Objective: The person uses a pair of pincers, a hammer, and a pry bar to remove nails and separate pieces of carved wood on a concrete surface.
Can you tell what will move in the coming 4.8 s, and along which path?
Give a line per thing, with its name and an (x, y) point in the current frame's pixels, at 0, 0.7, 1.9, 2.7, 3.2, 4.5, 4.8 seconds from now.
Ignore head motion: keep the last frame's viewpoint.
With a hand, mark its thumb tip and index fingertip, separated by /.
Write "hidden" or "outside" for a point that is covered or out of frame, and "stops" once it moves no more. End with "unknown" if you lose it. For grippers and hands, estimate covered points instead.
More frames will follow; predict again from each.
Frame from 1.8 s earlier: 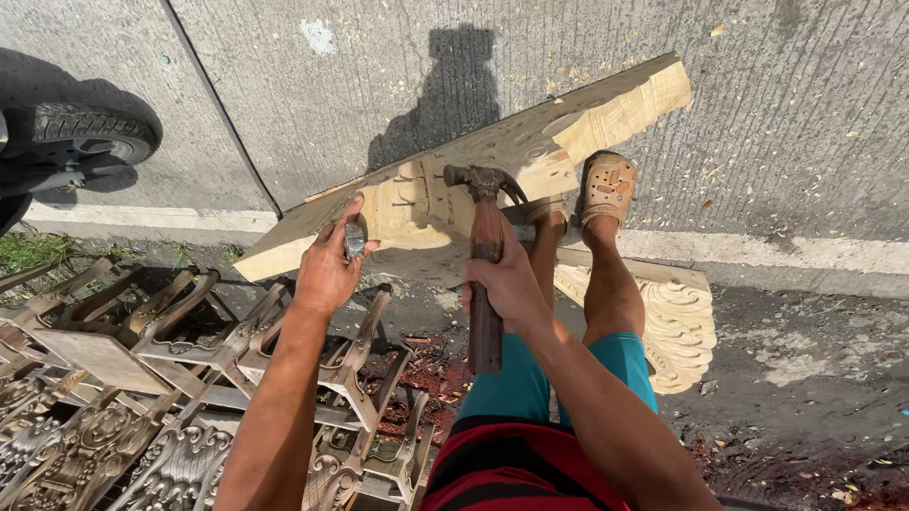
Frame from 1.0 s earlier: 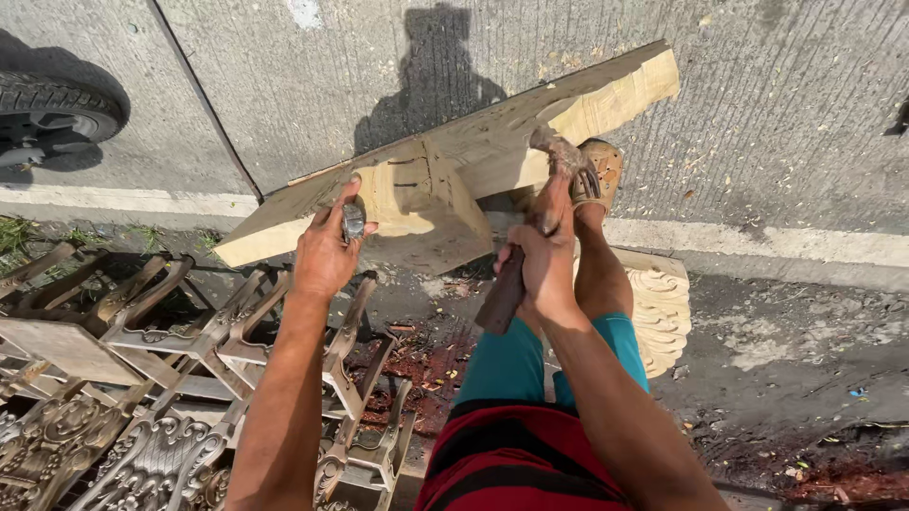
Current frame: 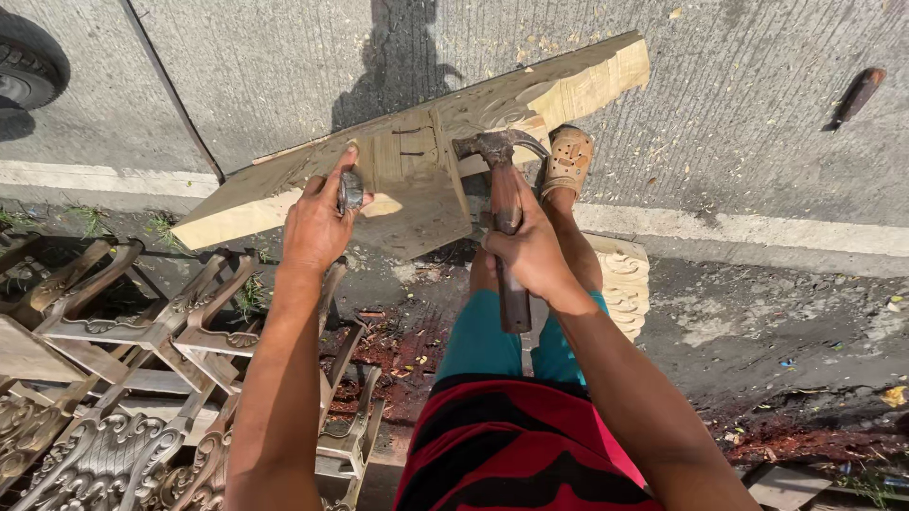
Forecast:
claw hammer with wooden handle: (507, 220) (632, 247) (717, 250) (857, 411) (782, 106) hidden hidden
orange-handled pincers: (349, 192) (439, 350) (811, 379) (871, 399) (785, 129) hidden hidden
wing-shaped carved wood panel with scalloped edge: (619, 284) (619, 284) (619, 284) (619, 284) (619, 284) (598, 288) (579, 258)
left hand: (367, 201)/(351, 145) (405, 332)/(418, 341) (791, 405)/(787, 389) (818, 398)/(824, 375) (756, 262)/(747, 256) (649, 255)/(630, 266) (673, 254)/(661, 266)
right hand: (484, 242)/(496, 187) (599, 292)/(593, 213) (752, 269)/(719, 242) (894, 451)/(843, 409) (803, 128)/(789, 102) (566, 277)/(548, 283) (568, 278)/(538, 274)

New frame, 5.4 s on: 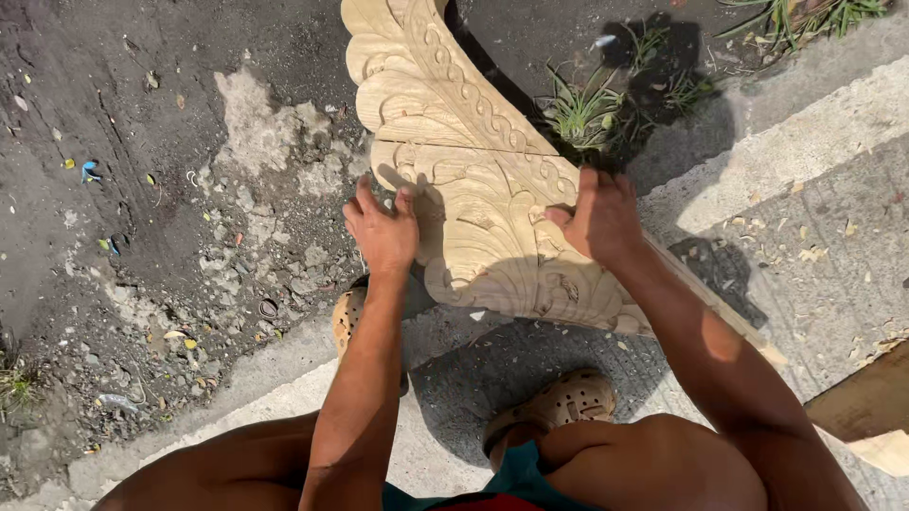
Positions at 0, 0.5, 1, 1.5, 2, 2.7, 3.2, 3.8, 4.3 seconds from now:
wing-shaped carved wood panel with scalloped edge: (497, 206) (506, 207) (505, 225) (598, 255) (707, 319) (685, 306) (678, 298) (686, 343) (670, 346)
left hand: (407, 190)/(362, 174) (373, 114)/(375, 129) (383, 119)/(386, 128) (507, 133)/(487, 121) (632, 172)/(603, 168) (611, 158)/(578, 159) (613, 150)/(580, 133) (571, 250)/(566, 233) (688, 222)/(673, 160)
right hand: (551, 209)/(589, 172) (697, 295)/(713, 297) (660, 348)/(692, 345) (706, 433)/(729, 385) (725, 495)/(759, 486) (521, 492)/(555, 492) (593, 497)/outside (590, 416)/(632, 416) outside

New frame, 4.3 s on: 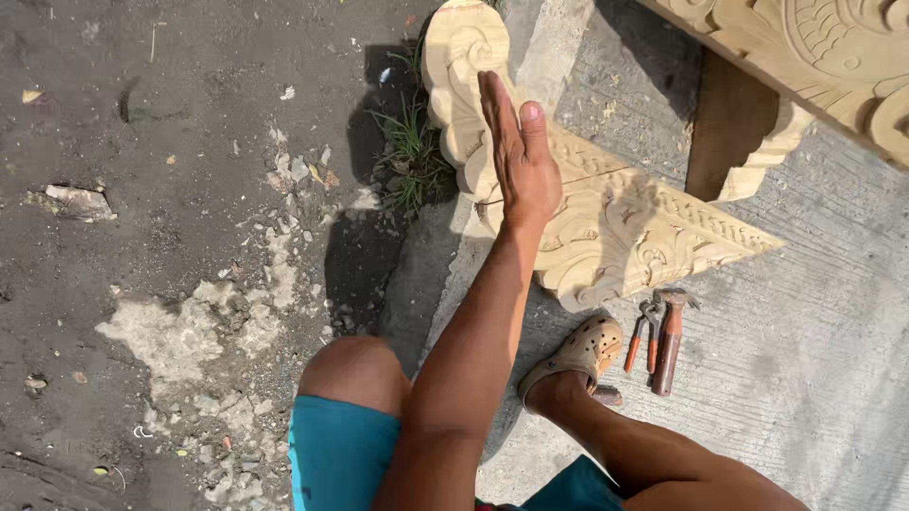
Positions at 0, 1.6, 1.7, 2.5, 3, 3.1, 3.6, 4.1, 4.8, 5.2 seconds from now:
thick carved wood panel with protruding nails: (802, 60) (802, 60) (802, 60) (801, 31) outside outside outside hidden hidden hidden
left hand: (530, 116)/(491, 86) outside outside outside outside (730, 480)/(681, 472) (791, 146)/(783, 177) outside unknown
right hand: (678, 393)/(699, 360) outside outside (737, 190)/(738, 174) (758, 138)/(747, 146) (779, 130)/(769, 125) outside outside unknown

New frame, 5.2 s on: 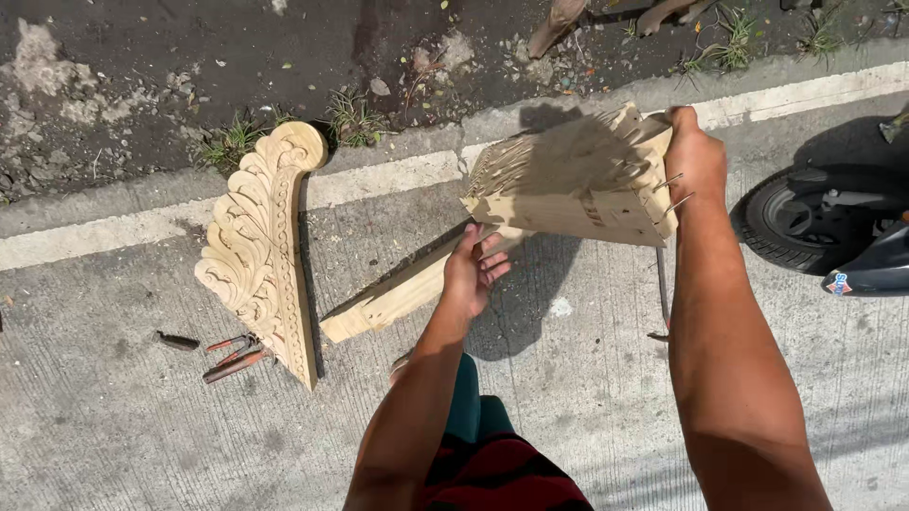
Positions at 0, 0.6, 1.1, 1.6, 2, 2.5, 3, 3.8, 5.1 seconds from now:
thick carved wood panel with protruding nails: (575, 177) (620, 193) (634, 167) (625, 182) (571, 147) (548, 164) (548, 178) (601, 222) (538, 204)
long steel pry bar: (662, 284) (662, 284) (662, 284) (662, 284) (662, 284) (662, 284) (662, 284) (662, 284) (745, 446)
left hand: (470, 224)/(485, 220) (515, 198)/(529, 187) (535, 189)/(538, 186) (530, 197)/(507, 205) (501, 156)/(468, 163) (509, 190)/(502, 190) (502, 241)/(480, 238) (655, 290)/(642, 251) outside
right hand: (677, 106)/(671, 139) (726, 127)/(699, 142) (746, 114)/(716, 126) (756, 172)/(727, 174) (688, 175)/(663, 167) (644, 227)/(634, 211) (646, 222)/(636, 210) (679, 352)/(677, 348) (747, 443)/(756, 453)

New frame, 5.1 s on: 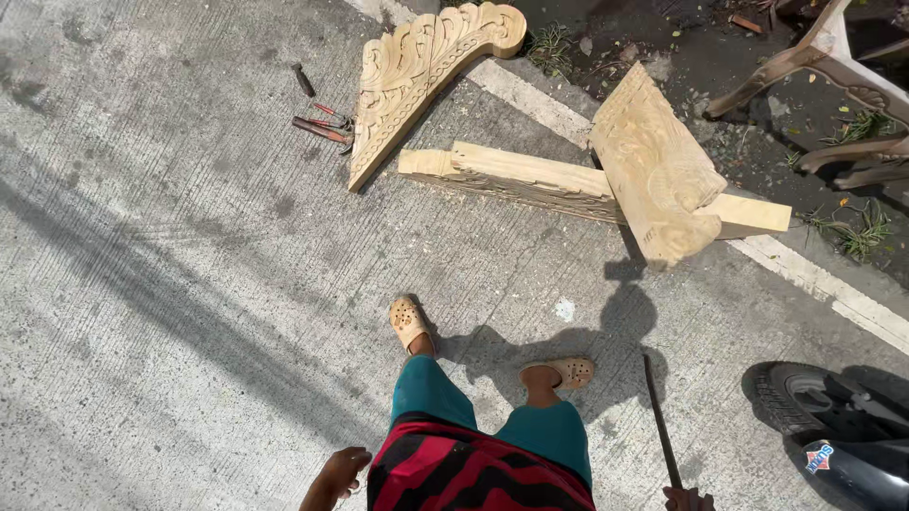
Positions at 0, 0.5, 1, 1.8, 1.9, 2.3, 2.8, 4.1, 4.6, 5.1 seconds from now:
long steel pry bar: (662, 433) (514, 346) (378, 185) (329, 56) (328, 37) outside outside outside outside outside
left hand: (372, 447)/(371, 448) (212, 338)/(218, 337) unknown
right hand: (656, 457)/(659, 465) (482, 367)/(485, 380) (346, 185)/(353, 198) (278, 52)/(278, 59) (275, 37)/(277, 43) outside outside outside outside outside

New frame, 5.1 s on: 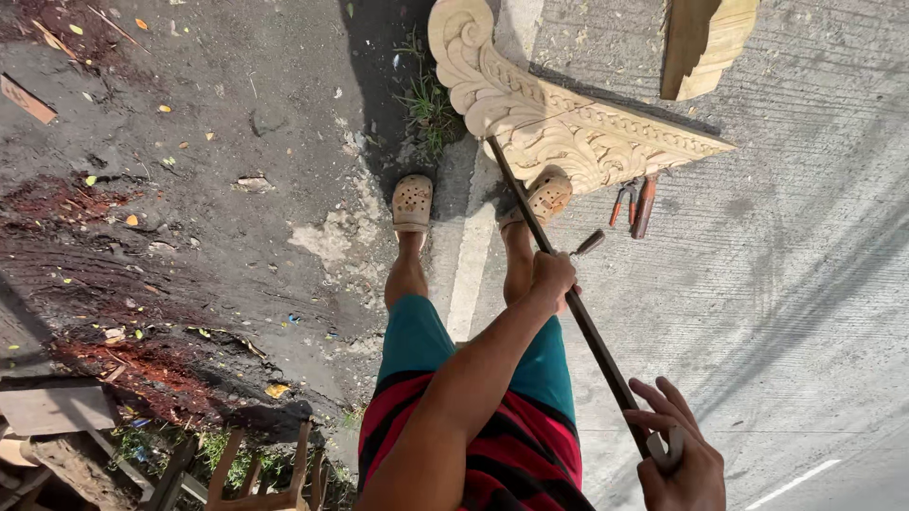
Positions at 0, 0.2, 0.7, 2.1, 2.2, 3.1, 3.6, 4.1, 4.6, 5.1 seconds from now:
long steel pry bar: (561, 277) (571, 256) (528, 290) (538, 292) (528, 274) (542, 303) (593, 306) (603, 331) (601, 318) (623, 276)
left hand: (568, 249)/(571, 254) (573, 223)/(575, 227) (533, 277)/(531, 280) (538, 272)/(527, 270) (534, 273)/(520, 268) (528, 242)/(522, 235) (456, 252)/(453, 235) (561, 342)/(548, 313) (575, 295)/(551, 276) (611, 243)/(589, 227)
right hand: (656, 449)/(636, 420) (662, 424)/(631, 367) (549, 464)/(544, 461) (562, 433)/(561, 429) (552, 428)/(551, 422) (571, 429)/(557, 392) (642, 332)/(639, 322) (636, 412)/(637, 396) (631, 424)/(637, 423) (683, 441)/(680, 409)

